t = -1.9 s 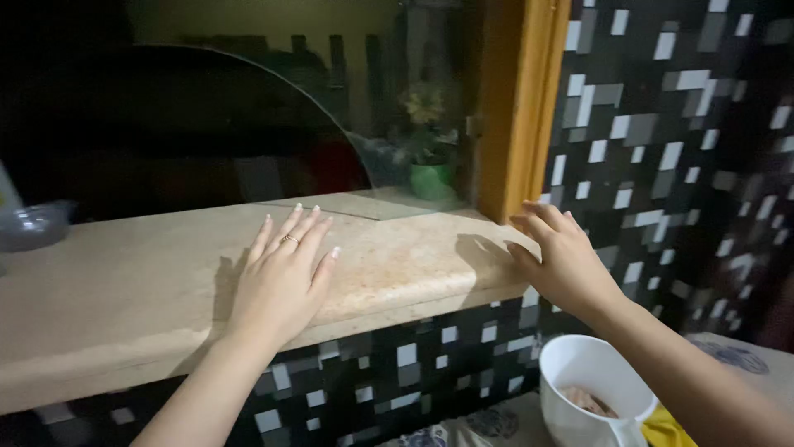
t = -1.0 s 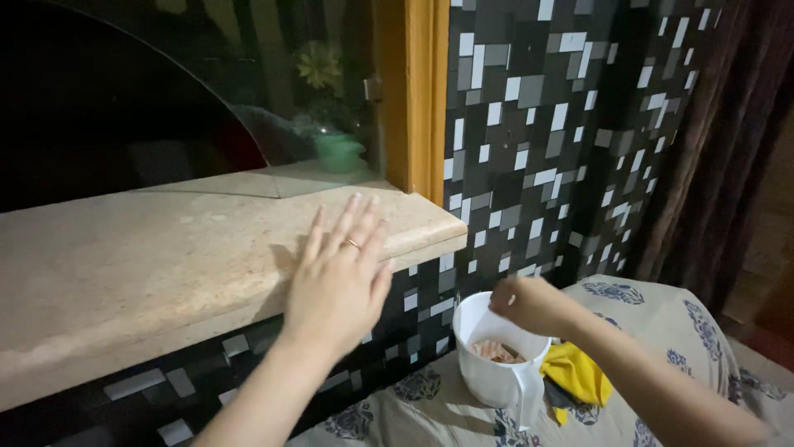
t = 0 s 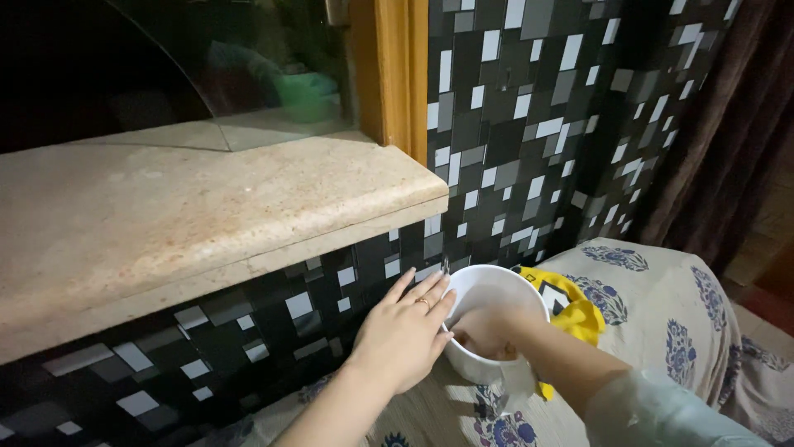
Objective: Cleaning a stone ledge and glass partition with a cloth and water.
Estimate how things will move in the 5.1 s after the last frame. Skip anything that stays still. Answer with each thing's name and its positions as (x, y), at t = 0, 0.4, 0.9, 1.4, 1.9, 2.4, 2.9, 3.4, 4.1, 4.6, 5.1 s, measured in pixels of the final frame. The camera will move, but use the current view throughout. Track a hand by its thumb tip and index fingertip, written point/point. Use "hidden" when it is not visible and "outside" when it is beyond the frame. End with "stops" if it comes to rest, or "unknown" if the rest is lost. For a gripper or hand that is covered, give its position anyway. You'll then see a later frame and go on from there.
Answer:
small orange-and-white striped cloth: (474, 344) (480, 341) (491, 342) (472, 340) (469, 341) (473, 319) (470, 298) (475, 286) (483, 264) (433, 146) (302, 173)
left hand: (448, 336)/(450, 292) (450, 331)/(444, 293) (447, 329)/(439, 293) (448, 330)/(440, 293) (447, 330)/(439, 294) (445, 332)/(436, 292) (451, 333)/(440, 291) (448, 344)/(437, 288) (374, 289)/(383, 233) (196, 247)/(213, 172) (52, 253)/(74, 165)
right hand: (475, 354)/(453, 348) (490, 356)/(464, 347) (459, 332)/(481, 341) (482, 347)/(464, 343) (466, 342)/(469, 343) (477, 325)/(465, 313) (462, 317)/(468, 307) (457, 279)/(468, 289) (479, 268)/(477, 260) (430, 151)/(445, 133) (337, 159)/(331, 140)

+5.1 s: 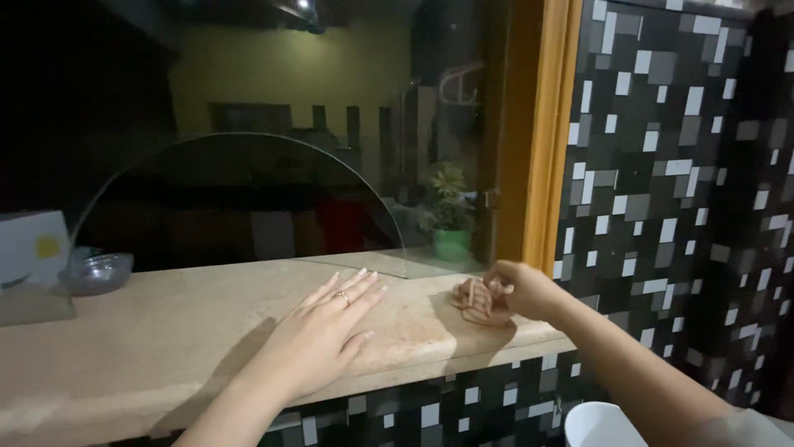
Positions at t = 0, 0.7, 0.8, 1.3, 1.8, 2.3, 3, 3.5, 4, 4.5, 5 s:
small orange-and-white striped cloth: (480, 302) (473, 299) (475, 300) (484, 317) (490, 287) (499, 282) (453, 278) (406, 279) (472, 274) (387, 283) (376, 291)
left hand: (368, 332)/(384, 286) (283, 316)/(301, 278) (284, 311)/(304, 274) (283, 309)/(299, 282) (295, 294)/(308, 269) (293, 298)/(318, 276) (298, 305)/(316, 280) (299, 303)/(314, 281) (296, 302)/(309, 282) (297, 305)/(309, 286) (293, 309)/(298, 292)
right hand: (493, 294)/(488, 280) (462, 252)/(458, 254) (455, 250)/(455, 252) (476, 306)/(488, 310) (506, 261)/(503, 260) (503, 238)/(509, 212) (447, 280)/(447, 272) (405, 285)/(405, 287) (464, 272)/(471, 265) (380, 286)/(387, 281) (378, 296)/(368, 291)

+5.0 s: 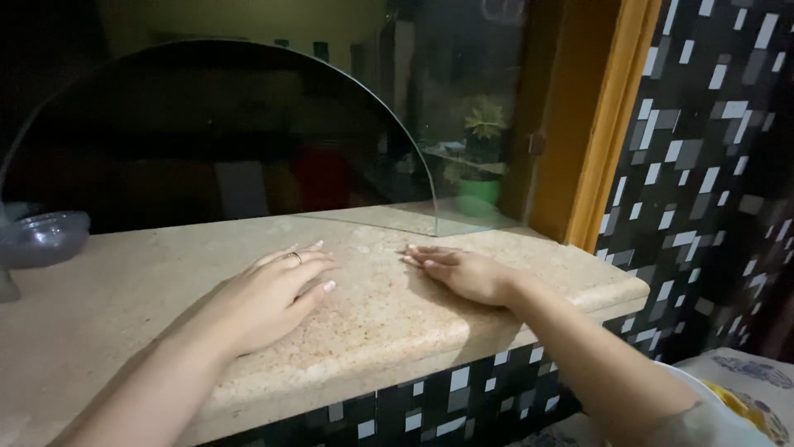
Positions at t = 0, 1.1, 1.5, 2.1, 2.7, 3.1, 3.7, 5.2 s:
small orange-and-white striped cloth: (419, 257) (428, 304) (547, 285) (508, 295) (567, 270) (572, 252) (484, 243) (357, 244)
left hand: (329, 285)/(327, 262) (355, 321)/(358, 280) (362, 337)/(359, 290) (373, 351)/(367, 300) (401, 292)/(354, 318) (403, 268)/(384, 282) (393, 257)/(385, 257) (321, 230)/(309, 210)
right hand: (425, 264)/(406, 257) (449, 307)/(433, 308) (577, 280)/(551, 282) (531, 293)/(501, 288) (596, 269)/(575, 268) (588, 260)/(571, 250) (484, 251)/(477, 238) (363, 262)/(349, 248)

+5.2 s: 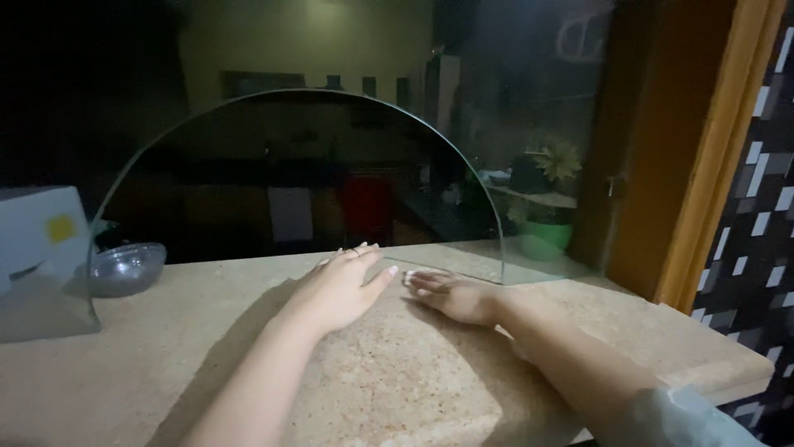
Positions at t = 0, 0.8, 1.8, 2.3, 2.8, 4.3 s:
small orange-and-white striped cloth: (417, 282) (455, 307) (370, 328) (435, 319) (323, 354) (302, 411)
left hand: (389, 271)/(375, 248) (377, 274)/(367, 262) (326, 321)/(325, 305) (331, 313)/(330, 300) (320, 299)/(320, 287) (238, 348)/(265, 326)
right hand: (423, 302)/(408, 285) (462, 311)/(437, 300) (358, 356)/(351, 328) (438, 336)/(429, 311) (308, 373)/(311, 344) outside/(244, 418)

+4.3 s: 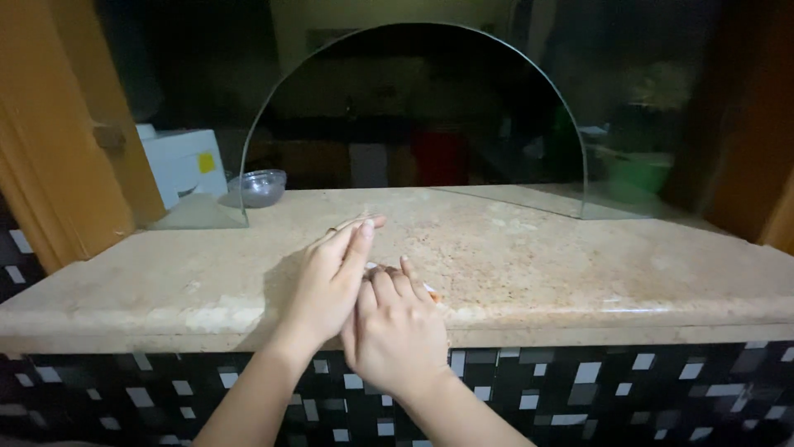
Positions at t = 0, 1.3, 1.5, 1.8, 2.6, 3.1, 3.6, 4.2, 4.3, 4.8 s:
small orange-and-white striped cloth: (407, 283) (391, 280) (337, 281) (300, 287) (309, 281) (195, 286) (145, 289) (198, 286) (174, 286) (67, 292)
left hand: (365, 227)/(378, 222) (289, 246)/(297, 232) (263, 255)/(275, 240) (228, 268)/(240, 254) (81, 291)/(110, 273) (15, 297)/(42, 275) outside/(8, 288) outside outside outside
right hand: (350, 306)/(365, 282) (363, 303)/(377, 285) (294, 309)/(313, 290) (244, 317)/(271, 286) (269, 306)/(297, 287) (136, 325)/(170, 285) (87, 324)/(128, 290) (149, 321)/(187, 289) (125, 324)/(164, 287) (9, 334)/(52, 292)

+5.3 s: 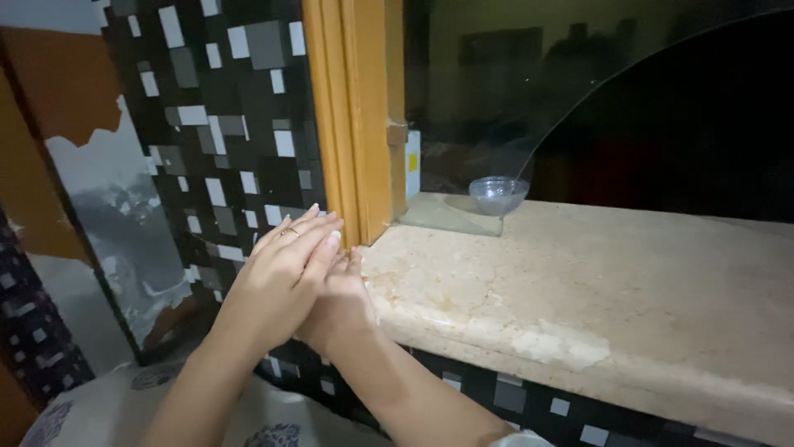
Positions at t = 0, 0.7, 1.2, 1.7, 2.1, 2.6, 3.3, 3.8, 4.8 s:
small orange-and-white striped cloth: (354, 266) (448, 273) (543, 285) (690, 301) (726, 319) outside outside outside outside
left hand: (329, 239)/(334, 223) (427, 236)/(423, 221) (508, 254)/(501, 236) (570, 271)/(554, 245) (628, 253)/(606, 226) (673, 232)/(641, 212) (668, 228)/(647, 203) (662, 226)/(643, 205) (653, 225)/(627, 206)
right hand: (291, 298)/(310, 244) (414, 298)/(439, 278) (542, 311)/(529, 281) (699, 315)/(669, 281) (759, 334)/(696, 304) outside outside outside outside/(771, 232)

